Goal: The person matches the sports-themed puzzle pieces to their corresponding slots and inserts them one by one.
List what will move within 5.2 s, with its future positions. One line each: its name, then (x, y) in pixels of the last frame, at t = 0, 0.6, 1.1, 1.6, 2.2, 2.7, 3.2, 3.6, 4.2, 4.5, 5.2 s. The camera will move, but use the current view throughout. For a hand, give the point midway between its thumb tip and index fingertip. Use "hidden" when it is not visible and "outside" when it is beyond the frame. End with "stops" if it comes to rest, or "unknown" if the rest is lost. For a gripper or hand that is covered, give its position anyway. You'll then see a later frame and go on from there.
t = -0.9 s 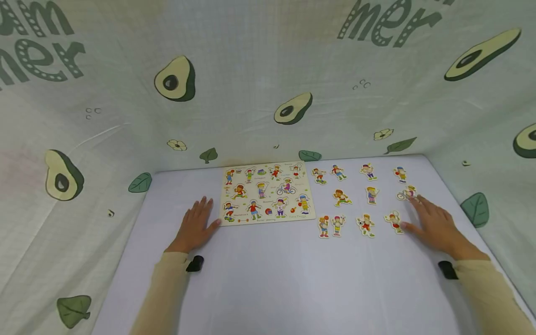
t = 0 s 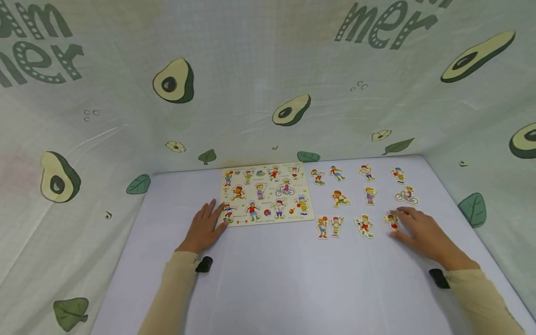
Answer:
puzzle piece of child with red paddle: (392, 221) (392, 221) (392, 221) (392, 223) (390, 222) (383, 219) (369, 215) (350, 212) (328, 207) (318, 206) (307, 204)
right hand: (395, 227) (397, 233) (398, 230) (397, 225) (395, 223) (388, 219) (372, 215) (355, 212) (329, 208) (320, 206) (307, 205)

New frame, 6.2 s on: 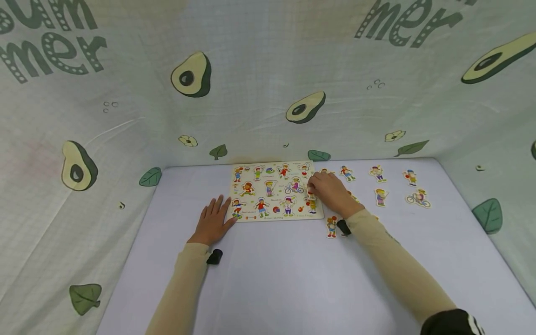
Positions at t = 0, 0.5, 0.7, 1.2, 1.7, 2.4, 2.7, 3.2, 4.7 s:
puzzle piece of child with red paddle: (311, 192) (309, 183) (309, 180) (307, 174) stops
right hand: (312, 190) (310, 183) (311, 181) (310, 174) (309, 171) (307, 170) (306, 171) (307, 170) (376, 213)

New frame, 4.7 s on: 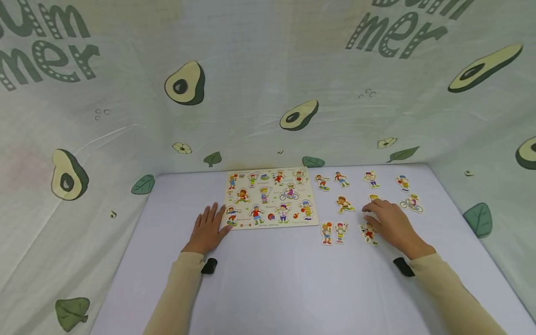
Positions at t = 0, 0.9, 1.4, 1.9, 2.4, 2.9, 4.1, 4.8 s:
soccer player puzzle piece: (368, 234) (368, 234) (368, 234) (368, 233) (363, 227) (348, 218) (308, 197) (294, 187)
right hand: (369, 218) (378, 238) (375, 234) (374, 235) (369, 226) (353, 216) (310, 195) (297, 185)

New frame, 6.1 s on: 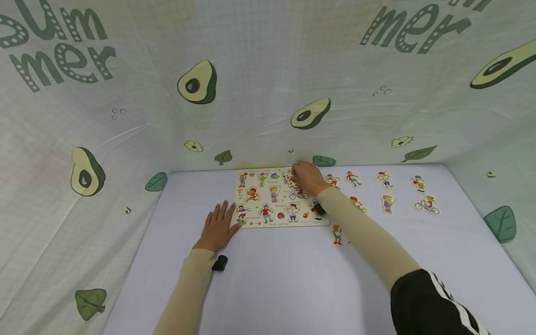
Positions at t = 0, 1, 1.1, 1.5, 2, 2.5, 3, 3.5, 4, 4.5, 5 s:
right hand: (294, 177) (291, 175) (291, 175) (292, 175) (303, 180) (327, 199) (347, 220) (354, 233) stops

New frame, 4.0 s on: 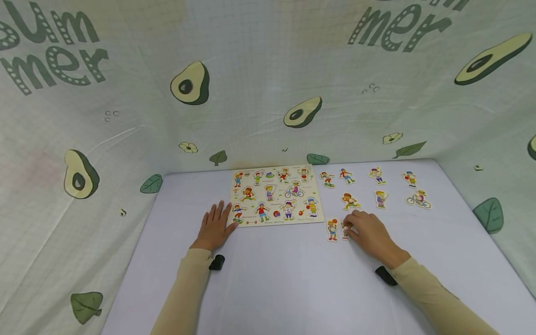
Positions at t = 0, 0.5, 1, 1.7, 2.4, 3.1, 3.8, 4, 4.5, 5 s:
badminton player puzzle piece: (346, 230) (346, 230) (345, 228) (338, 222) (321, 209) (297, 197) (281, 194) (276, 190) (268, 184) (262, 180)
right hand: (349, 232) (350, 232) (349, 229) (343, 222) (324, 211) (298, 197) (281, 190) (276, 189) (267, 184) (262, 179)

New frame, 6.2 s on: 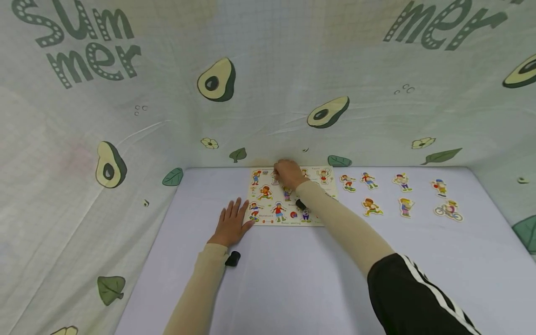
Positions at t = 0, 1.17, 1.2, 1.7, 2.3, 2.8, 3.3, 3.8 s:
right hand: (276, 176) (276, 178) (276, 178) (283, 178) (312, 187) (346, 204) (357, 228) (356, 242)

